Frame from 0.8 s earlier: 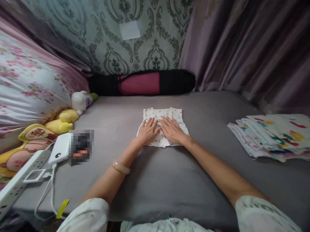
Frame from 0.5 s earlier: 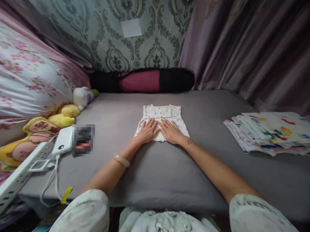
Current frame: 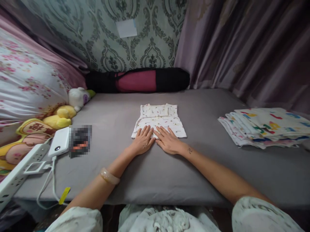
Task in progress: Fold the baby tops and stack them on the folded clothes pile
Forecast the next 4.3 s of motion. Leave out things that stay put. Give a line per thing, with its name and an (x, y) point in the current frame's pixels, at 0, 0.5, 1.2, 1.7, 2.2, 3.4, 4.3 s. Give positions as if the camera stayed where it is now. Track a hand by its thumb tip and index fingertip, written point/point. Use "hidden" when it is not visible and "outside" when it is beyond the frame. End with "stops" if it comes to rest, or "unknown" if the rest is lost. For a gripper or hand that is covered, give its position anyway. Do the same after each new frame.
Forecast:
white patterned baby top: (159, 121) (159, 121) (160, 122) (159, 121) (158, 115) (159, 111) (159, 111)
left hand: (155, 138)/(153, 129) (133, 133)/(133, 129) (135, 134)/(141, 126) (136, 131)/(139, 130) (138, 114)/(140, 115) (141, 105)/(141, 106) (156, 110)/(155, 106)
right hand: (156, 141)/(153, 131) (187, 127)/(186, 126) (185, 137)/(177, 129) (180, 131)/(175, 130) (177, 113)/(175, 113) (177, 106)/(177, 107) (157, 112)/(156, 106)

